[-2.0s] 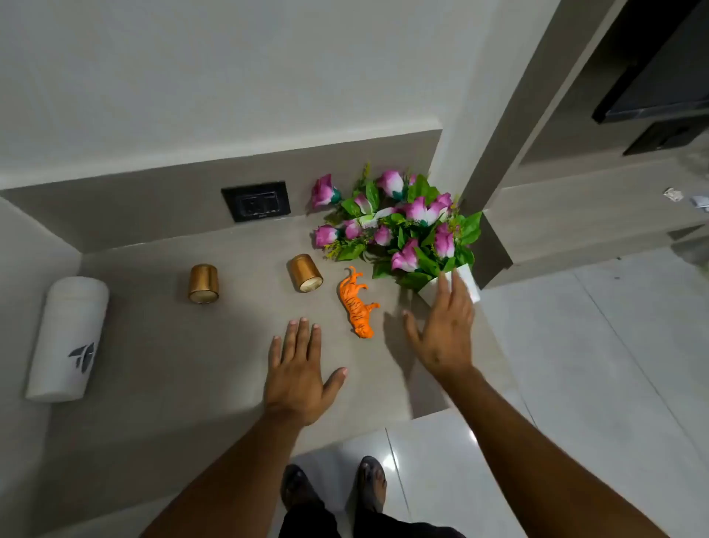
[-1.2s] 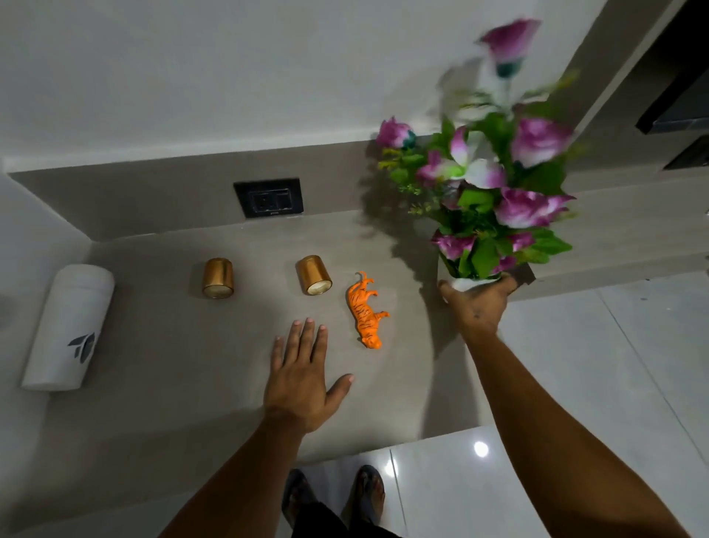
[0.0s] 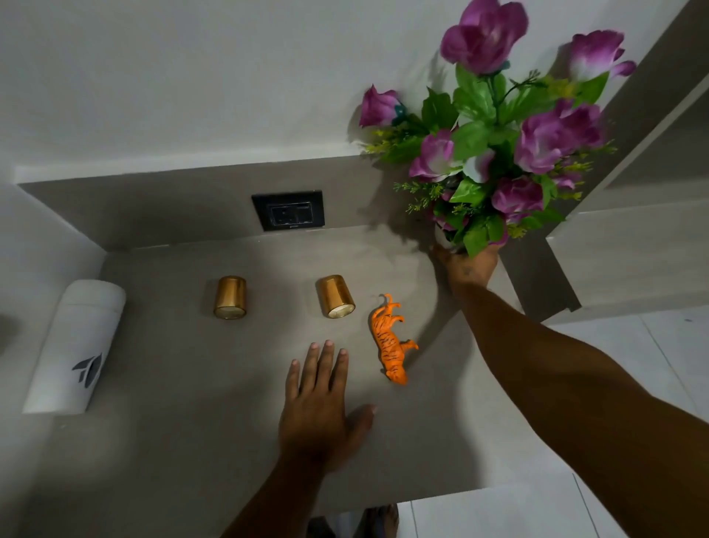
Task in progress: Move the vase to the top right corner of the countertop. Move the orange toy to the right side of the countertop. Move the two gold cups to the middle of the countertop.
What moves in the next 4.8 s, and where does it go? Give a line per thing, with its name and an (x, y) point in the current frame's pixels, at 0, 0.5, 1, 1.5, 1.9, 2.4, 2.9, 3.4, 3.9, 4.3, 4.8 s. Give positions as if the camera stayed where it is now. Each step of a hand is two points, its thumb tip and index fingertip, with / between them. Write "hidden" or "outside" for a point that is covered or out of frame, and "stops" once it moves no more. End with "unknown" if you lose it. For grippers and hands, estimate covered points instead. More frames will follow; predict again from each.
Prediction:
orange toy tiger: (389, 341) (389, 341) (388, 339) (409, 287) (406, 272) stops
gold candle cup: (230, 297) (230, 297) (230, 297) (230, 297) (230, 297) (230, 297) (230, 297) (226, 289) (241, 269) (245, 262) (246, 264)
gold candle cup: (336, 296) (336, 296) (336, 296) (336, 296) (336, 296) (336, 296) (336, 296) (334, 276) (339, 265) (339, 258) (334, 254)
left hand: (371, 403)/(340, 353) (370, 403)/(339, 352) (371, 402)/(339, 350) (372, 401)/(340, 349) (371, 401)/(340, 348) (341, 416)/(312, 369) (289, 372)/(248, 360) (248, 294)/(230, 278) (265, 287)/(245, 266) (268, 277)/(244, 258) (259, 286)/(229, 264)
right hand: (431, 249)/(474, 233) (433, 350)/(457, 322) (382, 381)/(392, 360) (411, 309)/(412, 311) (403, 287)/(408, 290) (347, 393)/(366, 353) (319, 350)/(367, 313) (314, 280)/(334, 264) (323, 281)/(345, 260) (322, 272)/(347, 260) (313, 292)/(346, 271)

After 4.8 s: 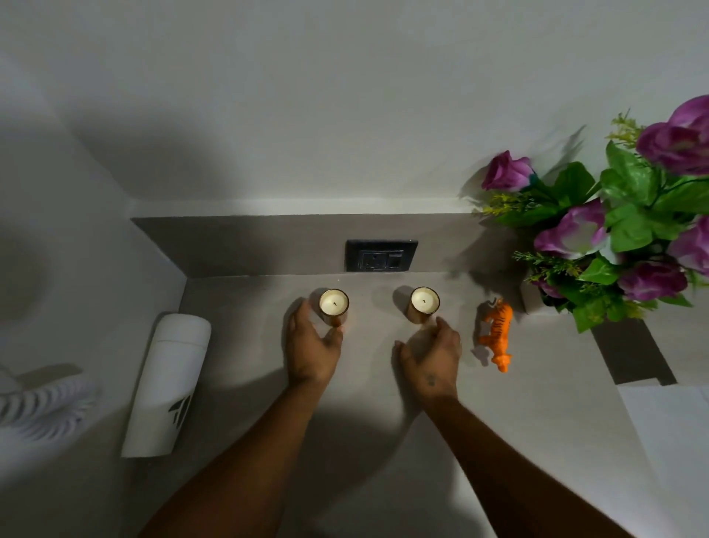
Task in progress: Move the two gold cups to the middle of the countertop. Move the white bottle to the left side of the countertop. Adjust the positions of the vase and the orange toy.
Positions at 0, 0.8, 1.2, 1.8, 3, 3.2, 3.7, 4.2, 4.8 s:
white bottle with leaf logo: (167, 384) (167, 384) (176, 375) (200, 314) (194, 278) (196, 276) (176, 278) stops
left hand: (341, 330)/(311, 304) (263, 412)/(184, 398) (202, 441)/(151, 409) (189, 337)/(178, 302) (183, 278)/(154, 228) (186, 279)/(155, 229) (379, 403)/(342, 354) (405, 415)/(373, 362) (406, 414)/(374, 361)
right hand: (397, 342)/(430, 322) (355, 420)/(376, 375) (355, 422)/(376, 376) (355, 422)/(375, 376) (353, 422)/(374, 379) (354, 422)/(374, 380) (410, 420)/(429, 379) (464, 411)/(474, 386) (527, 309)/(573, 303)

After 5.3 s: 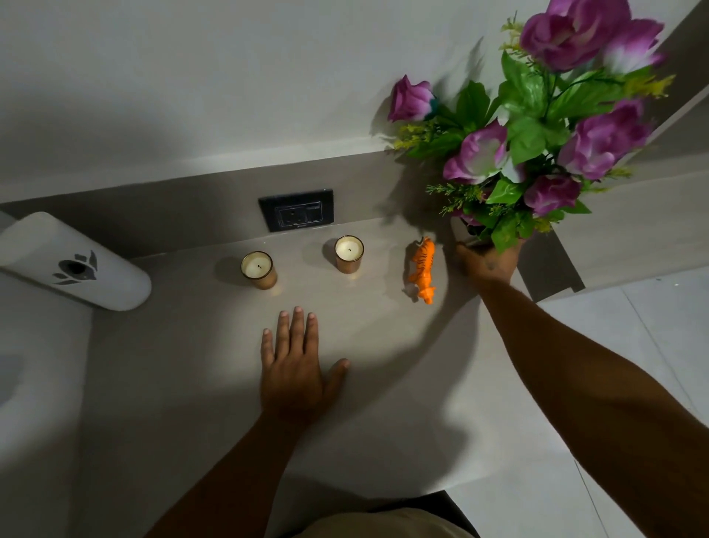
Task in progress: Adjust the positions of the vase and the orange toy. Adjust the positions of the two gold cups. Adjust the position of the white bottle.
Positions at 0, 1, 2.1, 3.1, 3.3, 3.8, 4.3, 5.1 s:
left hand: (344, 358)/(310, 316) (343, 357)/(310, 313) (289, 303)/(239, 283) (278, 270)/(240, 256) (276, 269)/(237, 256) (272, 308)/(239, 284) (176, 298)/(111, 242) (104, 278)/(23, 220)
right hand: (456, 245)/(503, 229) (410, 282)/(427, 254) (332, 287)/(368, 260) (334, 260)/(362, 240) (331, 258)/(359, 239) (310, 331)/(343, 292) (301, 368)/(330, 320) (300, 372)/(328, 322)

